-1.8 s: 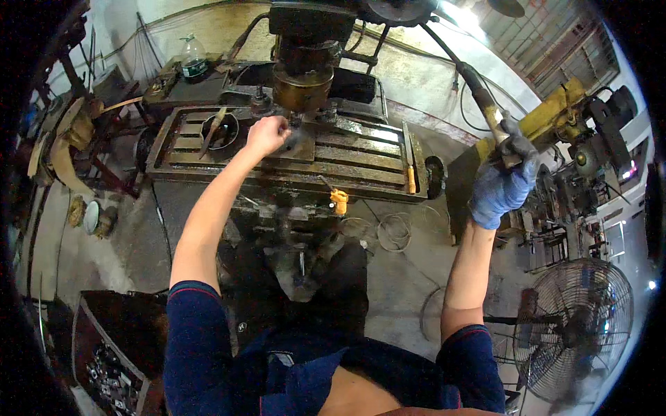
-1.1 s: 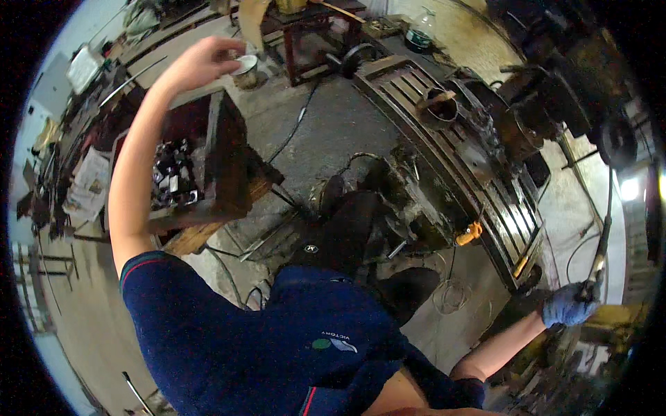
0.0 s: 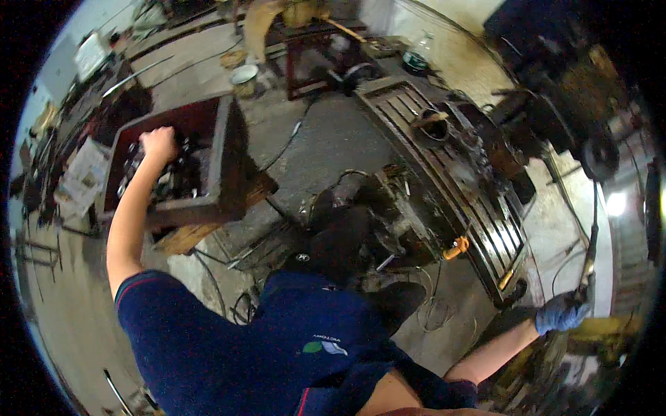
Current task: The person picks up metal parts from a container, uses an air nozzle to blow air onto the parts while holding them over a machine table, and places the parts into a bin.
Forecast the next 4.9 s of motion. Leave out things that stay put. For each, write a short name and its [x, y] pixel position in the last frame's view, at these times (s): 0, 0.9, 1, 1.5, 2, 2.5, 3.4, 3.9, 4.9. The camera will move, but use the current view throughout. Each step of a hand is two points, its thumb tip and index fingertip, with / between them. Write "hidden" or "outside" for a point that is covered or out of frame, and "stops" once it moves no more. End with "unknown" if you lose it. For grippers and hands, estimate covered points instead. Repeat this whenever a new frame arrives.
yellow air blow gun: [457, 248] [457, 248] [457, 248] [457, 248] [453, 245] [471, 221] [439, 267] [471, 235] [461, 245]
long machine feed lever: [591, 255] [619, 237] [628, 239] [641, 232] stops
small metal part: hidden [307, 47] [394, 78] [436, 176] [403, 189] [360, 192] [418, 212] [464, 177] [479, 168]
left hand: [170, 146]/[168, 139] [308, 45]/[304, 42] [389, 75]/[384, 74] [429, 166]/[431, 166] [407, 172]/[409, 180] [370, 183]/[372, 185] [421, 206]/[426, 207] [457, 177]/[466, 175] [473, 174]/[476, 169]
right hand: [586, 288]/[590, 282] [625, 288]/[627, 270] [637, 280]/[639, 263] [478, 279]/[480, 277] [438, 247]/[439, 250] [460, 236]/[468, 244] [428, 281]/[434, 286] [460, 243]/[462, 240] [460, 309]/[459, 308]

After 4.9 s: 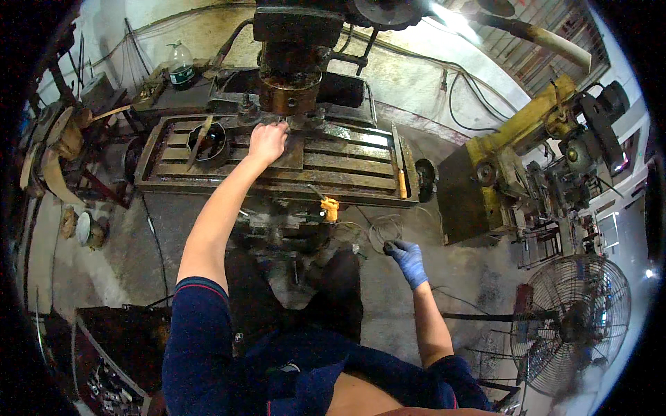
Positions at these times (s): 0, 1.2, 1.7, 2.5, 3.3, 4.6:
wooden-handled brush: [200, 141] [200, 141] [200, 136] [253, 124] [274, 136] [275, 137]
long machine feed lever: [536, 35] [479, 93] [473, 94] [471, 96] [463, 102] [462, 107]
left hand: [284, 136]/[283, 129] [279, 132]/[270, 124] [196, 154]/[188, 135] [247, 128]/[248, 125] [264, 145]/[264, 140] [260, 151]/[260, 143]
right hand: [388, 247]/[388, 244] [541, 163]/[517, 153] [531, 165]/[507, 152] [527, 170]/[504, 159] [512, 173]/[492, 175] [502, 175]/[479, 162]

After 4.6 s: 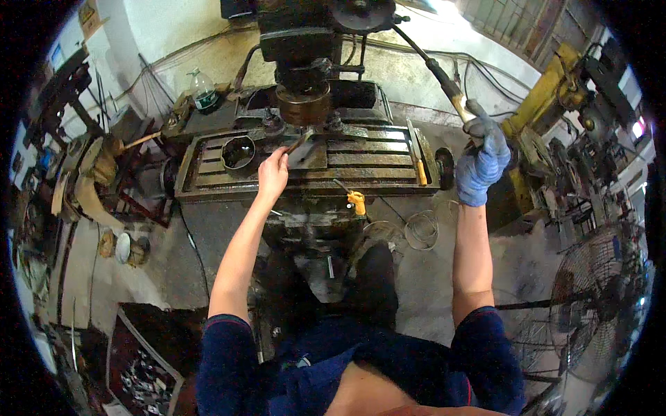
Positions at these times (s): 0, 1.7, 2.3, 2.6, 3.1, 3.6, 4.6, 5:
yellow air blow gun: [356, 201] [356, 201] [359, 199] [369, 186] [334, 170] [331, 166] [303, 193] [308, 267]
wooden-handled brush: [298, 142] [233, 138] [233, 154] stops
long machine feed lever: [447, 85] outside stops
small metal part: hidden hidden hidden hidden [254, 251] [242, 271] [250, 256] [272, 252]
left hand: [286, 156]/[286, 149] [225, 154]/[224, 145] [220, 187]/[215, 179] [241, 244]/[242, 239] [256, 251]/[257, 241] [240, 267]/[241, 262] [247, 245]/[250, 242] [266, 236]/[272, 233]
right hand: [491, 136]/[471, 130] [426, 176]/[430, 164] [353, 211]/[355, 207] [359, 198]/[370, 188] [334, 191]/[343, 175] [338, 183]/[354, 176] [314, 214]/[334, 210] [320, 279]/[332, 274]

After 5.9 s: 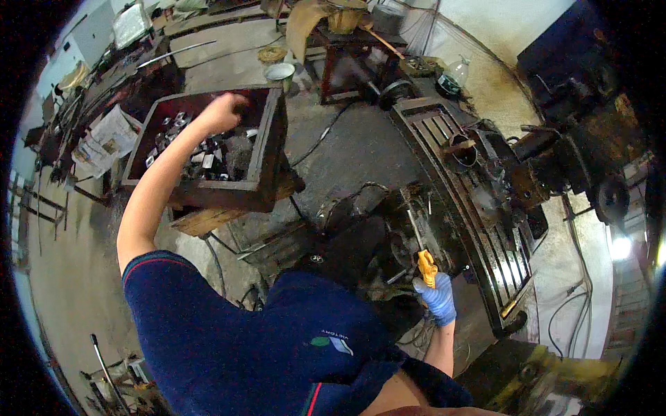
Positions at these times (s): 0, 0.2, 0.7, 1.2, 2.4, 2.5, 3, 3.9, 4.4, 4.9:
yellow air blow gun: [426, 265] [430, 271] [426, 270] [464, 279] [469, 267] stops
long machine feed lever: [644, 269] [644, 269] [644, 269] [644, 269] [644, 269] [644, 269] [644, 269] [607, 284] [600, 285] [593, 288]
small metal part: hidden hidden [258, 79] [469, 179] [486, 201] [496, 201] [498, 197] [496, 198] [496, 199] [463, 162]
left hand: [239, 114]/[246, 106] [251, 140]/[256, 130] [267, 75]/[264, 74] [479, 168]/[474, 169] [482, 202]/[486, 198] [487, 203]/[490, 199] [494, 202]/[494, 194] [494, 201]/[491, 191] [490, 200]/[489, 192] [457, 163]/[464, 157]
right hand: [415, 284]/[418, 284] [417, 287]/[420, 289] [412, 286]/[417, 279] [449, 291]/[455, 283] [465, 278]/[468, 279] [461, 291]/[465, 292] [510, 320]/[514, 319] [597, 337]/[596, 328] [590, 339]/[586, 327] [579, 336]/[575, 323]

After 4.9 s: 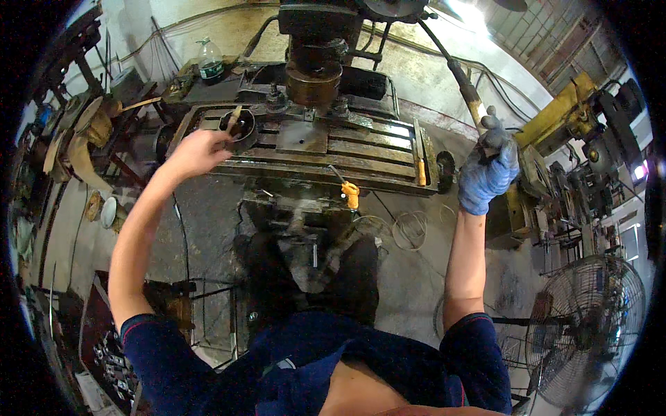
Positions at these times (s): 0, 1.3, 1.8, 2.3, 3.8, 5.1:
yellow air blow gun: [350, 192] [350, 192] [350, 192] [350, 192] [322, 252] [362, 191]
long machine feed lever: [467, 89] [475, 75] [525, 76] [525, 21] stops
small metal part: [228, 147] [101, 327] hidden hidden hidden hidden
small metal part: hidden hidden hidden hidden [261, 212] [282, 163]
left hand: [224, 156]/[226, 142] [109, 332]/[102, 323] [123, 329]/[115, 323] [117, 333]/[109, 330] [254, 207]/[256, 209] [287, 160]/[279, 162]
right hand: [509, 145]/[489, 136] [524, 122]/[514, 100] [546, 87]/[555, 74] [475, 169]/[466, 156] [332, 265]/[351, 254] [362, 209]/[368, 202]

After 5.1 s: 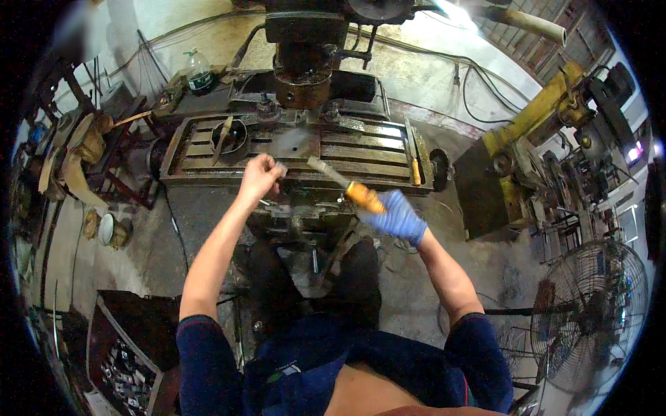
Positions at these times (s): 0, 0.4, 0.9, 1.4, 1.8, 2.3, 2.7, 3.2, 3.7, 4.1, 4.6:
yellow air blow gun: [361, 194] [349, 187] [349, 196] stops
wooden-handled brush: [223, 138] [223, 138] [223, 138] [223, 138] [223, 138] [223, 138] [223, 138] [223, 138] [250, 132] [284, 119] [294, 126]
long machine feed lever: [517, 19] [517, 19] [517, 19] [517, 19] [513, 25] [480, 61] [469, 69] [463, 75] [472, 77] [464, 77] [461, 87]
small metal part: [280, 171] [299, 135] [304, 125] [305, 120] [305, 118] [302, 120] [298, 122] hidden hidden hidden hidden
left hand: [284, 167]/[277, 170] [296, 143]/[295, 136] [301, 133]/[299, 128] [305, 128]/[298, 120] [304, 125]/[293, 119] [302, 125]/[290, 121] [299, 126]/[287, 121] [222, 149]/[208, 135] [233, 145]/[236, 142] [276, 125]/[276, 122] [280, 130]/[280, 126]
right hand: [362, 212]/[367, 206] [342, 197]/[350, 192] [385, 229]/[388, 226] [444, 167]/[445, 163] [573, 49]/[566, 33] [551, 103]/[524, 85] [529, 116]/[506, 106] [521, 126]/[501, 117] [527, 125]/[505, 116] [530, 128]/[504, 123] [516, 138]/[489, 138]

